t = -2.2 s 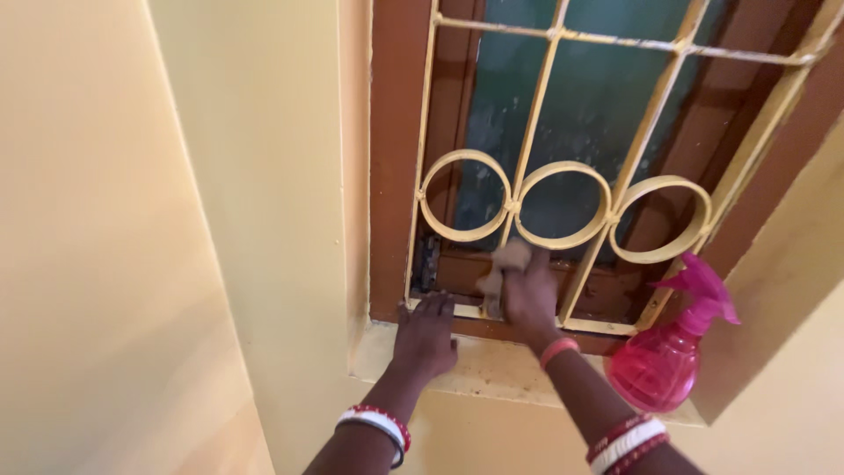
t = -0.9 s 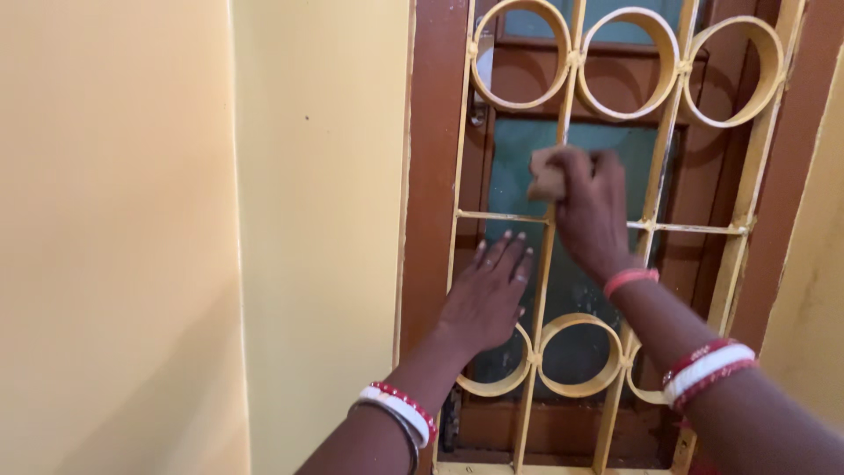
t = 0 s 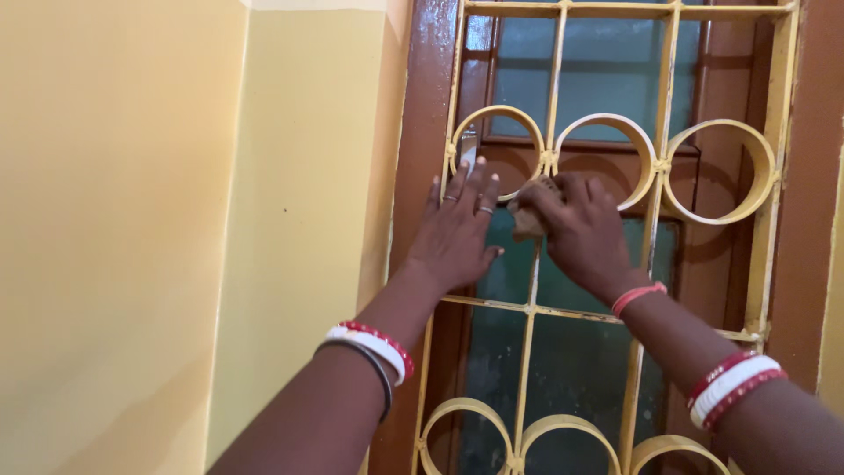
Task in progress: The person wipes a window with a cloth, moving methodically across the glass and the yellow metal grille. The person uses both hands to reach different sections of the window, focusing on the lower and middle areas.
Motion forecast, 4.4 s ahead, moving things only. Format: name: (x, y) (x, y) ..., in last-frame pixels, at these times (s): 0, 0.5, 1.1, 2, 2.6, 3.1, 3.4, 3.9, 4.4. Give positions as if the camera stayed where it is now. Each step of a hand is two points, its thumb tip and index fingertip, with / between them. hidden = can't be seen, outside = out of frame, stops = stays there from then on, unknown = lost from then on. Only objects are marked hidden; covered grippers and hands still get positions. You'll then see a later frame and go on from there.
brown cleaning cloth: (530, 211) (525, 296) (529, 244) (540, 172) (541, 69) (551, 87) (551, 108) (551, 82) (553, 79)
left hand: (498, 251)/(493, 176) (487, 299)/(492, 216) (469, 310)/(467, 250) (510, 217)/(506, 139) (531, 180)/(510, 85) (534, 198)/(501, 99) (529, 207)/(500, 95) stops
right hand: (538, 216)/(526, 198) (535, 323)/(512, 297) (537, 268)/(521, 241) (565, 179)/(546, 147) (554, 83)/(551, 47) (557, 106)/(544, 76) (559, 137)/(543, 109) (558, 94)/(543, 69) (561, 94)/(543, 69)

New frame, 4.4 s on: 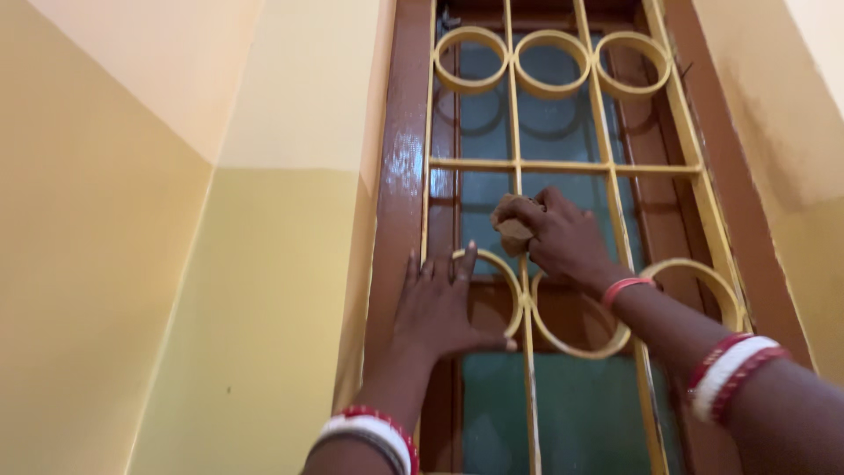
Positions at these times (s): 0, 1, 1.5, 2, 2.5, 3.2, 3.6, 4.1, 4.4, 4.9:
brown cleaning cloth: (514, 226) (512, 188) (518, 242) (515, 244) (513, 206) (526, 269) (515, 224) (512, 204) (515, 246) (516, 263)
left hand: (514, 355)/(466, 241) (519, 348)/(463, 239) (520, 347)/(464, 242) (519, 349)/(463, 246) (517, 347)/(462, 244) (512, 349)/(479, 238) (523, 354)/(490, 243) (513, 351)/(498, 248) (509, 357)/(494, 249) (522, 358)/(486, 244)
right hand: (523, 239)/(504, 217) (527, 197)/(505, 174) (534, 250)/(504, 231) (533, 246)/(504, 231) (520, 211)/(503, 194) (550, 275)/(513, 257) (530, 228)/(504, 210) (516, 213)/(502, 191) (527, 256)/(505, 237) (532, 269)/(506, 249)

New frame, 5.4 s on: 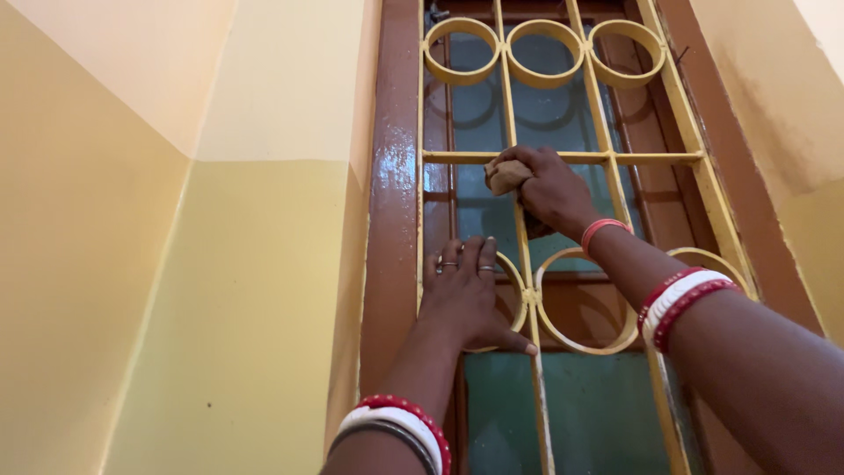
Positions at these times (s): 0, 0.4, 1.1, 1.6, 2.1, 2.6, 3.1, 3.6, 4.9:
brown cleaning cloth: (509, 175) (517, 219) (510, 219) (507, 182) (533, 251) (517, 247) (511, 174) (516, 247) (508, 178)
right hand: (523, 188)/(500, 165) (525, 225)/(506, 206) (534, 224)/(502, 205) (523, 188)/(499, 169) (556, 253)/(511, 247) (544, 249)/(505, 231) (530, 184)/(502, 160) (532, 250)/(504, 232) (527, 184)/(505, 161)

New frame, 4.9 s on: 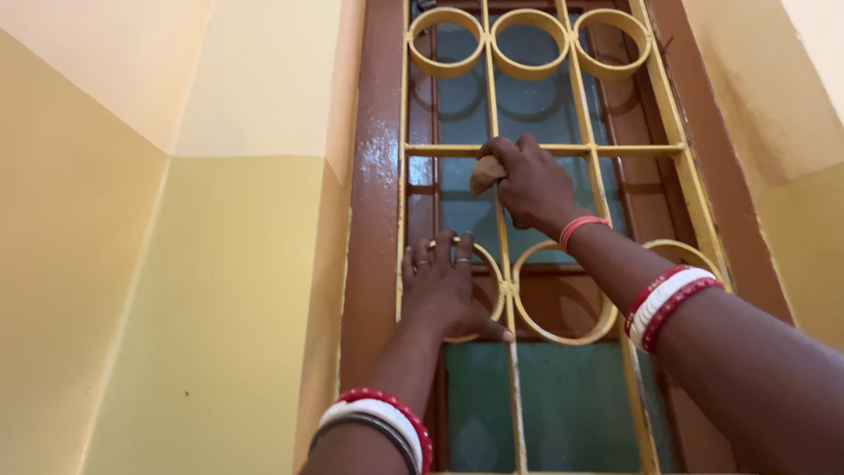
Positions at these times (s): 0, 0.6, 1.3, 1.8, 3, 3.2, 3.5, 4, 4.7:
brown cleaning cloth: (488, 174) (496, 231) (486, 179) (497, 245) (603, 199) (591, 164) (590, 187) (604, 246) (587, 189)
left hand: (508, 343)/(464, 232) (506, 341)/(465, 232) (506, 342)/(463, 232) (503, 343)/(460, 235) (615, 288)/(561, 242) (623, 292)/(559, 242) (620, 292)/(556, 242) (621, 314)/(558, 238) (623, 319)/(562, 238)
right hand: (507, 179)/(485, 157) (501, 252)/(486, 220) (499, 182)/(478, 162) (517, 249)/(486, 232) (622, 212)/(596, 184) (609, 170)/(585, 150) (598, 200)/(583, 178) (628, 263)/(599, 238) (603, 199)/(579, 178)

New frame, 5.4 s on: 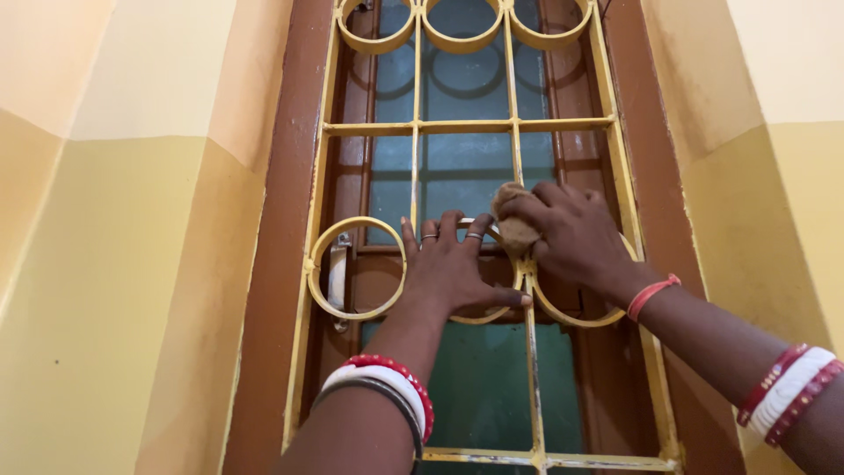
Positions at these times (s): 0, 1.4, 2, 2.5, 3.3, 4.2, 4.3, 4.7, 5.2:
brown cleaning cloth: (516, 222) (514, 181) (512, 188) (519, 237) (512, 161) (505, 146) (510, 162) (531, 230) (511, 194)
left hand: (528, 310)/(485, 215) (521, 319)/(484, 216) (520, 318)/(481, 215) (506, 325)/(472, 212) (502, 328)/(472, 214) (505, 327)/(470, 213) (503, 328)/(470, 213) (498, 333)/(470, 212) (499, 333)/(467, 212)
right hand: (536, 236)/(506, 209) (531, 194)/(506, 168) (523, 197)/(502, 178) (545, 243)/(506, 225) (504, 170)/(495, 158) (507, 156)/(492, 142) (507, 173)/(494, 156) (552, 236)/(509, 221) (526, 203)/(501, 174)

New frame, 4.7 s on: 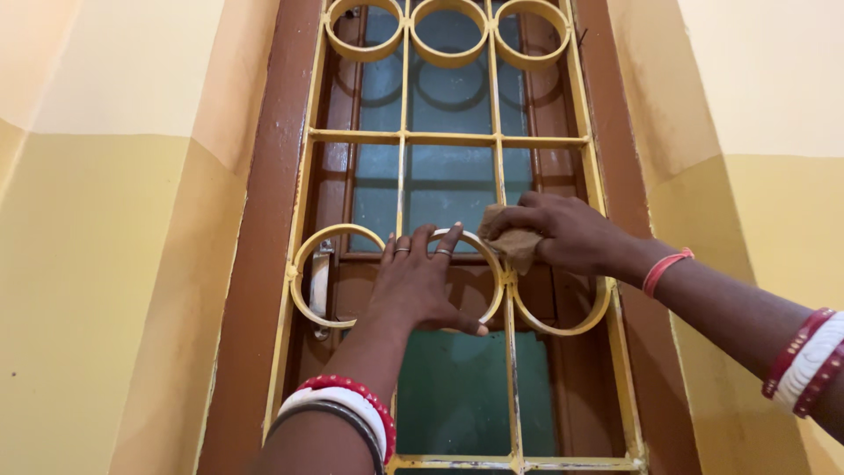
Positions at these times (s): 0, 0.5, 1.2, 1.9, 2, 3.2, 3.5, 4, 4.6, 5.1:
brown cleaning cloth: (513, 240) (494, 205) (496, 212) (496, 221) (503, 239) (508, 250) (501, 207) (494, 170) (504, 234) (494, 150)
right hand: (533, 246)/(493, 230) (509, 214)/(486, 185) (511, 215)/(485, 192) (518, 236)/(495, 201) (530, 245)/(497, 215) (542, 251)/(490, 226) (521, 219)/(492, 185) (507, 182)/(483, 152) (532, 239)/(492, 208) (510, 169)/(493, 133)

